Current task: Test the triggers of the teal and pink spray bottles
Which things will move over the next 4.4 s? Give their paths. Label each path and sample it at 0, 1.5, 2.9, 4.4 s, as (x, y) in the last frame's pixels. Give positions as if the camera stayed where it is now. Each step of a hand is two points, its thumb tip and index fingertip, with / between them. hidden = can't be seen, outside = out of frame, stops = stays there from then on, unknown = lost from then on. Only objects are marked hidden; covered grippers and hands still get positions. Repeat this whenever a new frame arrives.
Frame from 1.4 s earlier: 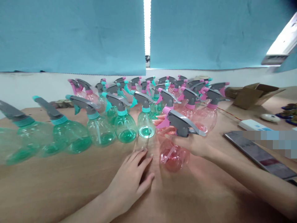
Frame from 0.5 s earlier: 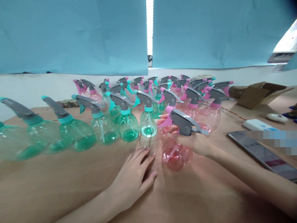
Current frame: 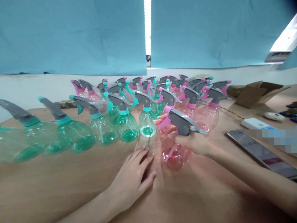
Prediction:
right hand: (174, 138)/(166, 134) (172, 139)/(159, 130) (174, 141)/(157, 127) (176, 141)/(177, 143)

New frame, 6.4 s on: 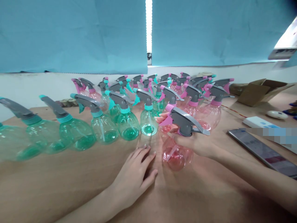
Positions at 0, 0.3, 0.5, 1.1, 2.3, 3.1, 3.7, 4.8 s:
right hand: (173, 135)/(173, 136) (172, 135)/(171, 136) (174, 136)/(171, 136) (179, 138)/(182, 136) (174, 136)/(170, 137) (174, 136)/(172, 137) (176, 139)/(171, 136) (177, 140)/(183, 139)

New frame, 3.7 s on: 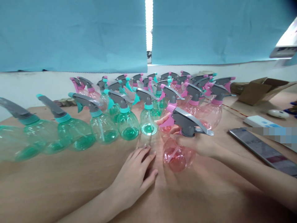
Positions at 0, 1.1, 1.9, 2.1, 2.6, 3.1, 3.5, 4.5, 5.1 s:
pink spray bottle: (180, 147) (181, 147) (180, 147) (182, 147) (216, 144) (253, 104) (234, 106) (232, 110) (232, 110)
left hand: (155, 170)/(156, 155) (155, 169)/(156, 155) (154, 169)/(156, 155) (155, 169)/(156, 154) (156, 167)/(157, 154) (204, 163)/(205, 151) (225, 151)/(224, 137) (231, 147)/(228, 136) (203, 156)/(204, 145)
right hand: (177, 139)/(172, 136) (178, 140)/(184, 139) (174, 149)/(173, 132) (179, 149)/(182, 141) (222, 138)/(217, 138) (258, 96)/(257, 99) (235, 98)/(235, 100) (244, 101)/(244, 95) (209, 139)/(203, 137)

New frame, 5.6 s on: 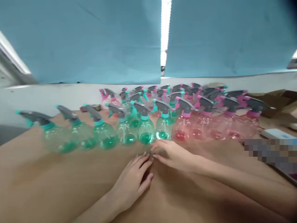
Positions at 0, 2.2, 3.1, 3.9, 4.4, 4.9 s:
teal spray bottle: (57, 136) (159, 171) hidden (198, 151) stops
left hand: (150, 174)/(154, 161) (165, 168)/(160, 149) (191, 174)/(187, 146) (175, 167)/(175, 155) stops
right hand: (158, 156)/(152, 153) (142, 167)/(143, 144) unknown

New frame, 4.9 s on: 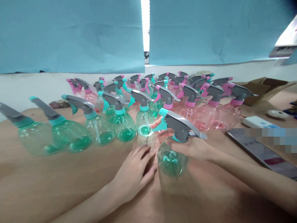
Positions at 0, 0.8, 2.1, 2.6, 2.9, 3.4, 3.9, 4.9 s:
right hand: (167, 144)/(158, 136) (163, 143)/(160, 140) (166, 143)/(154, 128) (171, 143)/(167, 144) (170, 144)/(159, 136) (168, 142)/(162, 140) (167, 143)/(161, 139) (164, 143)/(157, 134)

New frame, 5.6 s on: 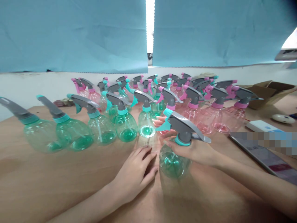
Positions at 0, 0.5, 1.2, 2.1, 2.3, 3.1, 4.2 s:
right hand: (167, 145)/(159, 131) (172, 145)/(166, 141) (170, 145)/(165, 138) (167, 144)/(164, 143) (167, 144)/(160, 140) (167, 144)/(157, 133) (173, 147)/(167, 144)

